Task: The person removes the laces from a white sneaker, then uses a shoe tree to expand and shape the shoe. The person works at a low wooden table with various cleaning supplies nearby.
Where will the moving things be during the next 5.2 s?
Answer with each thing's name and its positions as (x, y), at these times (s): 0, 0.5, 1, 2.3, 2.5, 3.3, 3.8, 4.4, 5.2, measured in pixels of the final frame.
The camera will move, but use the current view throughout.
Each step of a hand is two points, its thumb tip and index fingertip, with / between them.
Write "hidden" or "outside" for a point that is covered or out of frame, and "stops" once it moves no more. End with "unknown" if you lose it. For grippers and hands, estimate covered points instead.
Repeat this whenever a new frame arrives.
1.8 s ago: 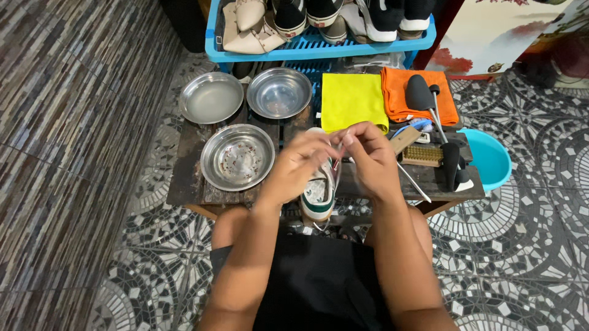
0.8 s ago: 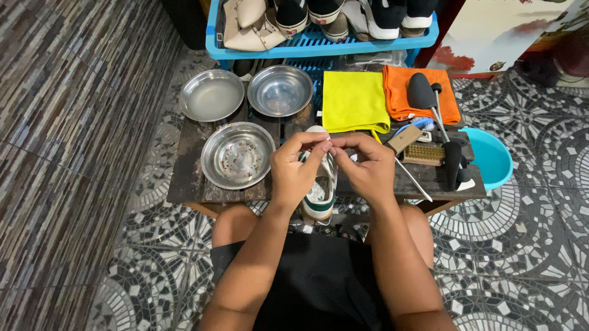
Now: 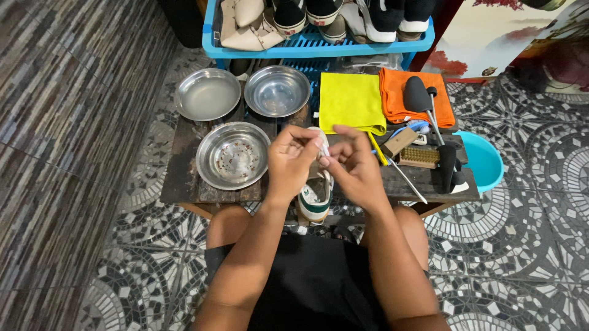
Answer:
white sneaker with green stripes: (315, 180) (315, 180) (315, 180) (315, 180) (315, 180) (315, 180) (310, 176) (309, 174) (310, 168)
white shoelaces: (323, 153) (312, 140) (346, 163) (312, 154) (320, 166) (296, 134) (272, 118) (272, 127) (282, 124)
left hand: (321, 139)/(317, 132) (214, 129)/(206, 129) (296, 170)/(297, 164) (281, 126)/(299, 146) (298, 135)/(312, 153) (269, 130)/(276, 133) (317, 198)/(308, 198) (315, 192)/(311, 193) (308, 183)/(311, 165)
right hand: (324, 160)/(336, 128) (400, 145)/(391, 161) (412, 100)/(393, 126) (356, 158)/(349, 165) (343, 158)/(335, 137) (316, 134)/(321, 141) (281, 113)/(287, 117) (290, 128)/(292, 129) (317, 179)/(321, 143)

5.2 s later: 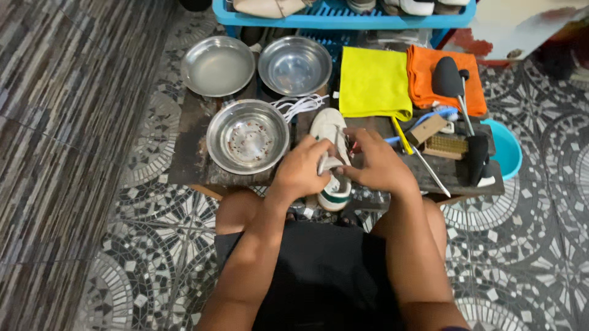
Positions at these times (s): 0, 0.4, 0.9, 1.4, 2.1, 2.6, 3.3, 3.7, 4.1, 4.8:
white sneaker with green stripes: (331, 158) (335, 163) (339, 162) (354, 159) (343, 161) (339, 167) (333, 157) stops
black shoe tree with metal spring rod: (459, 97) (459, 97) (459, 97) (458, 100) (485, 79) (379, 171) (397, 211) (360, 192) (338, 182) (342, 176)
left hand: (327, 174)/(331, 154) (321, 173)/(313, 156) (328, 167)/(330, 157) (336, 136)/(337, 132) (322, 159)/(329, 140) (323, 137)/(328, 134) (319, 118)/(321, 112) (320, 138)/(321, 118) (318, 138)/(322, 122) (336, 176)/(320, 125)
right hand: (338, 170)/(344, 131) (357, 160)/(350, 142) (370, 148)/(368, 129) (447, 116)/(464, 113) (479, 90)/(487, 86) (389, 186)/(368, 174) (385, 209)/(371, 199) (349, 190)/(341, 180) (326, 176)/(326, 168) (331, 175)/(332, 164)

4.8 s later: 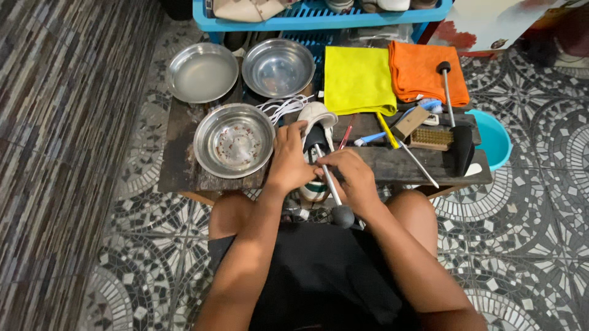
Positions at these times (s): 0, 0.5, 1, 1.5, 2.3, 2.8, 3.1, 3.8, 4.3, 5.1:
white sneaker with green stripes: (317, 152) (317, 151) (317, 151) (316, 152) (317, 152) (317, 152) (318, 153) (315, 151) (303, 137) (310, 138)
black shoe tree with metal spring rod: (325, 170) (329, 172) (333, 171) (333, 175) (318, 172) (318, 173) (317, 173) (320, 161) (343, 108) (357, 128)
left hand: (324, 172)/(305, 122) (321, 169)/(300, 122) (323, 171)/(300, 123) (320, 137)/(320, 109) (316, 143)/(327, 141) (297, 149)/(321, 127) (299, 153)/(321, 132) (297, 151)/(302, 130) (324, 162)/(308, 121) (321, 167)/(305, 123)
right hand: (317, 171)/(317, 159) (322, 169)/(320, 157) (324, 170)/(323, 156) (322, 175)/(322, 167) (309, 177)/(312, 159) (312, 189)/(311, 174) (308, 185)/(309, 171) (314, 177)/(310, 154) (339, 132)/(342, 113) (333, 149)/(334, 138)

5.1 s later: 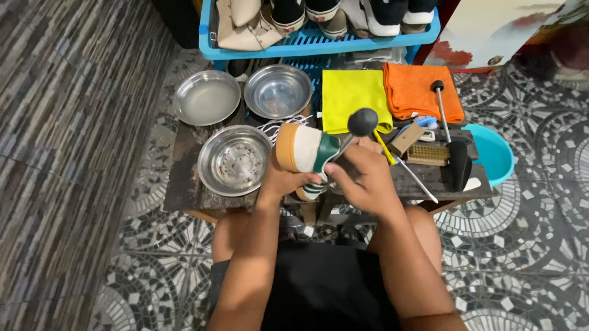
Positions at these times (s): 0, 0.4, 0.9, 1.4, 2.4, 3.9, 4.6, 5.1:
white sneaker with green stripes: (308, 156) (309, 161) (311, 154) (322, 148) (301, 155) (315, 170) (314, 175) (316, 175)
black shoe tree with metal spring rod: (346, 147) (348, 159) (343, 147) (357, 135) (345, 157) (314, 142) stops
left hand: (320, 185)/(304, 142) (321, 193)/(306, 141) (321, 179)/(305, 137) (330, 172)/(309, 127) (312, 170)/(295, 131) (290, 176)/(312, 156) (304, 178)/(299, 169) (301, 161)/(306, 155)
right hand: (329, 167)/(330, 157) (345, 162)/(333, 175) (356, 135)/(361, 165) (375, 122)/(353, 137) (364, 147)/(379, 163) (321, 190)/(330, 151) (321, 174)/(332, 167) (327, 161)/(323, 155)

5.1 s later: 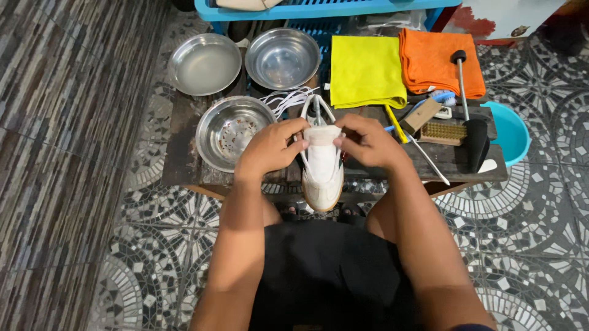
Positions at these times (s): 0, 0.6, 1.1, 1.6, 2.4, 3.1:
left hand: (306, 139)/(311, 132) (308, 145)/(305, 126) (318, 147)/(308, 133) (322, 149)/(306, 143) (324, 152)/(300, 124) (329, 142)/(301, 126)
right hand: (334, 140)/(330, 132) (332, 138)/(341, 122) (327, 149)/(334, 136) (326, 148)/(332, 144) (334, 143)/(342, 125) (334, 141)/(337, 136)

